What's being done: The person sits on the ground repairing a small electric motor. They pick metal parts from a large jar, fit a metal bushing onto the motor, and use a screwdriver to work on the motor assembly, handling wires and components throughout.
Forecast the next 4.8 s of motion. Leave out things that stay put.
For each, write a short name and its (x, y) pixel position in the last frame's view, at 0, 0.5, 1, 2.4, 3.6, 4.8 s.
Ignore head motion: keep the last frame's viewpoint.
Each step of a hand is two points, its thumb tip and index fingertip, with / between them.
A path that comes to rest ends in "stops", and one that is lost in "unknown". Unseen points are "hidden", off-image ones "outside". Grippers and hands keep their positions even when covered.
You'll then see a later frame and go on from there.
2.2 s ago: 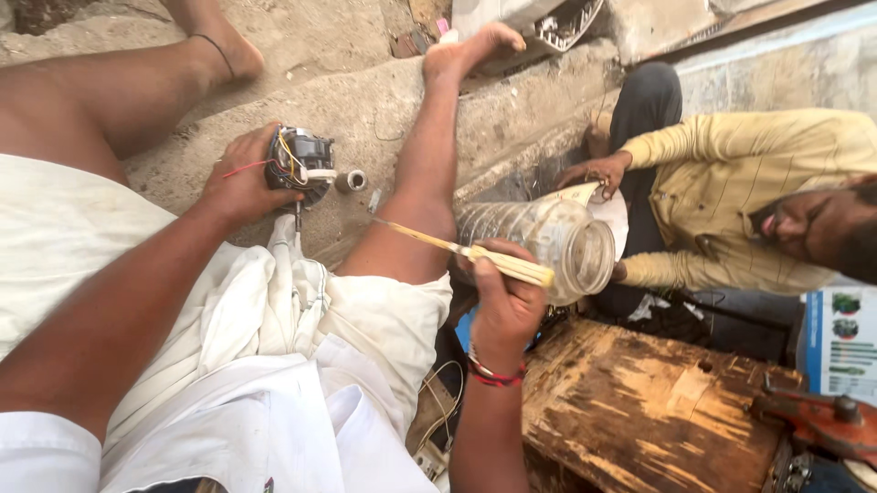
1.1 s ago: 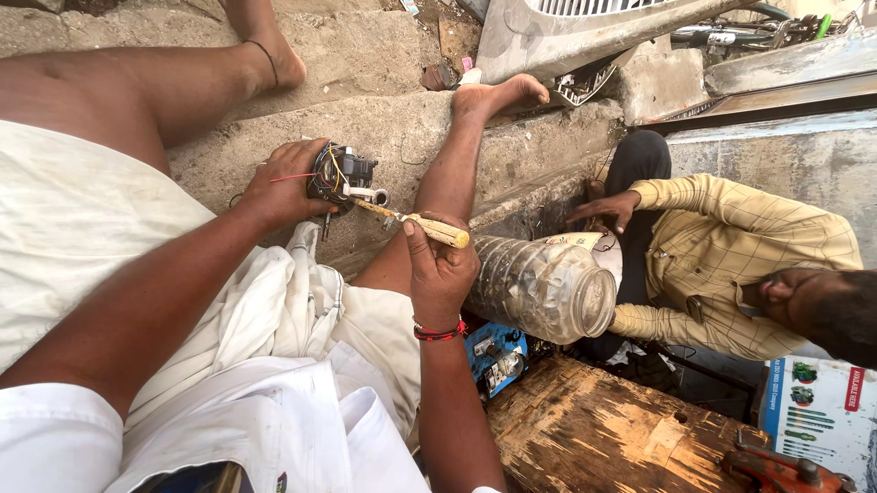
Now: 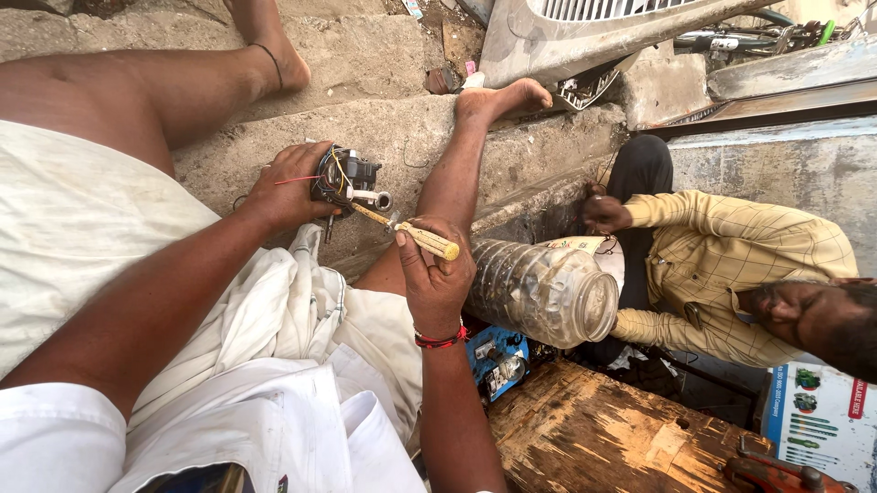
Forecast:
long screwdriver with yellow handle: (400, 227) (399, 228) (403, 223) (400, 214) (398, 219) (388, 208)
right hand: (400, 233)/(416, 226) (400, 233)/(414, 225) (403, 224)/(415, 219) (423, 207)/(439, 220) (418, 214)/(436, 226) (405, 207)/(426, 197)

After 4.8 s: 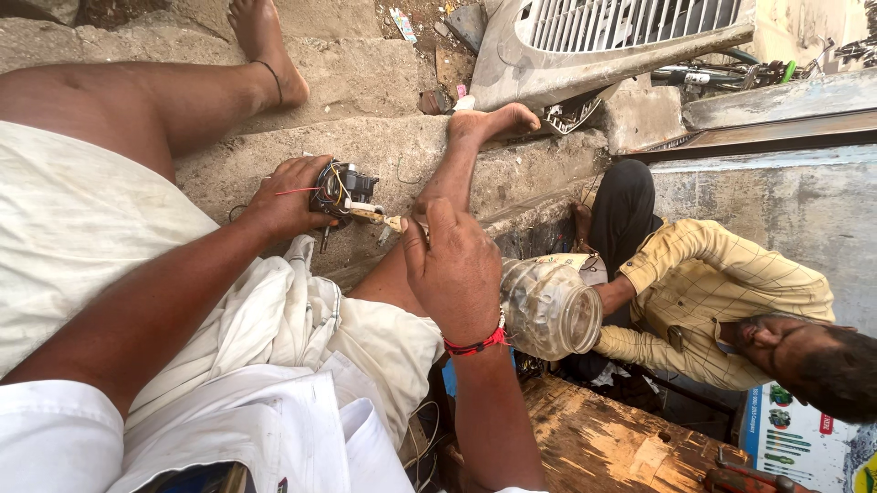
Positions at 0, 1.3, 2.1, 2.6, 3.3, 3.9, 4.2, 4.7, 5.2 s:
small black electric motor with wires: (343, 190) (341, 191) (341, 190) (340, 190) (341, 190) (340, 190) (340, 190) (341, 192) (323, 193)
long screwdriver with yellow handle: (388, 220) (385, 221) (383, 224) (382, 222) (383, 222) (386, 225) (391, 224) (414, 243) (459, 239)
left hand: (344, 230)/(336, 146) (342, 229)/(334, 147) (343, 230)/(333, 148) (341, 230)/(333, 146) (343, 229)/(336, 145) (341, 229)/(334, 144) (342, 227)/(335, 143) (340, 229)/(327, 142) (310, 217)/(304, 202)
right hand: (404, 219)/(424, 211) (395, 223)/(418, 213) (391, 235)/(408, 206) (392, 235)/(407, 204) (405, 220)/(419, 200) (405, 240)/(414, 206) (404, 226)/(421, 208) (445, 265)/(448, 240) (499, 272)/(504, 264)

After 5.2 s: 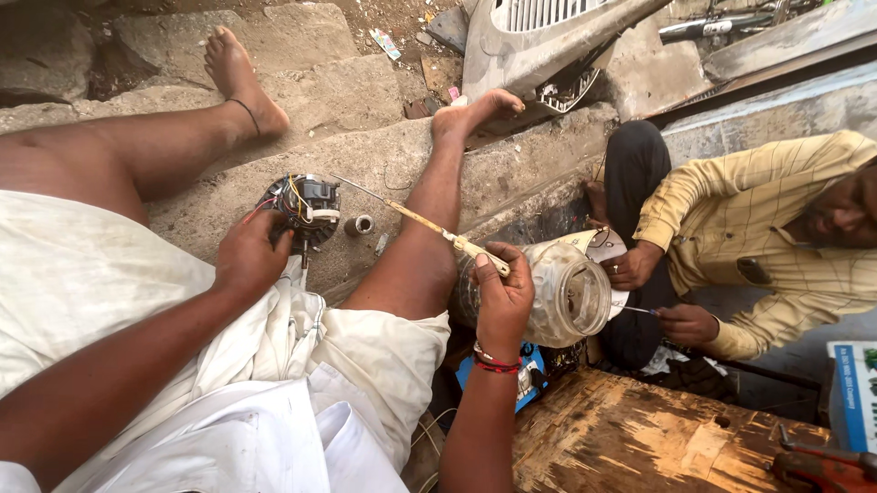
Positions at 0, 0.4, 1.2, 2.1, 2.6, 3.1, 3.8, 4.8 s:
long screwdriver with yellow handle: (436, 229) (407, 224) (397, 211) (376, 209) (378, 211) (406, 208) (372, 244) (397, 230)
left hand: (292, 234)/(285, 220) (284, 228)/(277, 221) (279, 221)/(266, 213) (276, 224)/(265, 213) (278, 221)/(265, 215) (281, 228)/(263, 213) (303, 233)/(284, 170) (318, 242)/(290, 164)
right hand: (483, 256)/(490, 247) (447, 249)/(451, 241) (411, 224)/(417, 218) (390, 220)/(396, 216) (389, 218)/(396, 215) (425, 225)/(434, 221) (401, 260)/(411, 245) (423, 244)/(436, 230)

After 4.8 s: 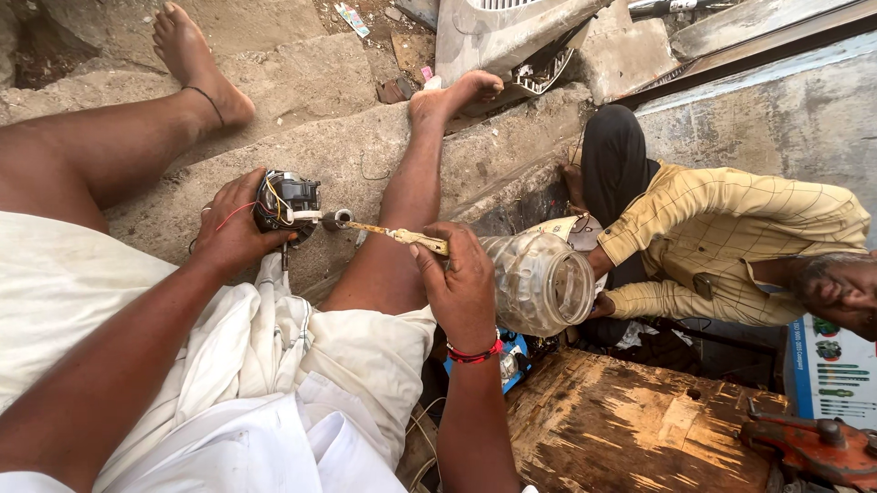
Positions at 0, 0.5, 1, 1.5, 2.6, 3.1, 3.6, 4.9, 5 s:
long screwdriver with yellow handle: (388, 233) (382, 231) (379, 228) (377, 224) (371, 225) (370, 219) stops
left hand: (299, 241)/(263, 159) (300, 241)/(265, 158) (302, 241)/(267, 158) (303, 240)/(267, 159) (302, 242)/(267, 160) (308, 242)/(278, 160) (313, 243)/(287, 166) (311, 240)/(280, 167) (311, 241)/(280, 168)
right hand: (415, 246)/(427, 231) (407, 244)/(420, 229) (403, 242)/(414, 224) (402, 239)/(411, 220) (394, 240)/(401, 223) (403, 217)/(412, 211) (393, 213)/(408, 215) stops

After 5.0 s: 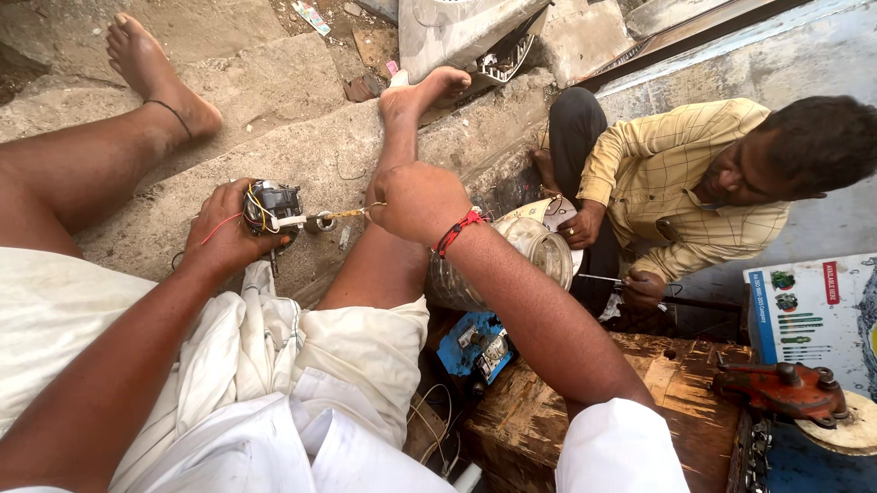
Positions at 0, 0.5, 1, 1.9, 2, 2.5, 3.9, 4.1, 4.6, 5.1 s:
right hand: (376, 212)/(388, 208) (374, 211)/(382, 209) (376, 206)/(382, 206) (359, 204)/(372, 194) (362, 212)/(370, 200) (373, 216)/(383, 203) (381, 221)/(383, 211) (378, 220)/(381, 208) (375, 219)/(378, 210) (367, 219)/(366, 206)

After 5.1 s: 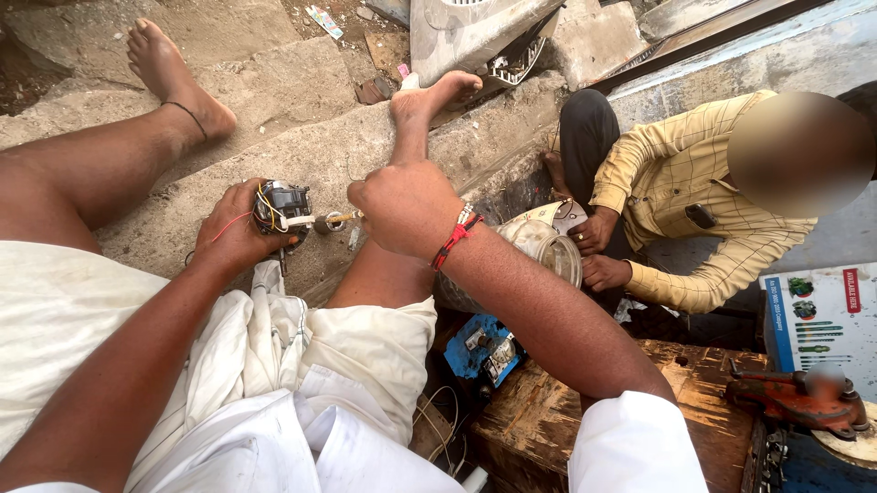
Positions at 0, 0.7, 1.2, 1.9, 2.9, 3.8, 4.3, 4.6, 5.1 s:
long screwdriver with yellow handle: (343, 216) (368, 221) (380, 220) (372, 224) (367, 223) (361, 222) (360, 219) (357, 219) (352, 221)
right hand: (373, 221)/(372, 207) (400, 226)/(394, 208) (410, 223)/(404, 218) (390, 234)/(391, 228) (370, 229)/(380, 227) (361, 224)/(376, 225) (359, 222)/(373, 219) (355, 220)/(372, 218) (344, 222)/(365, 215)

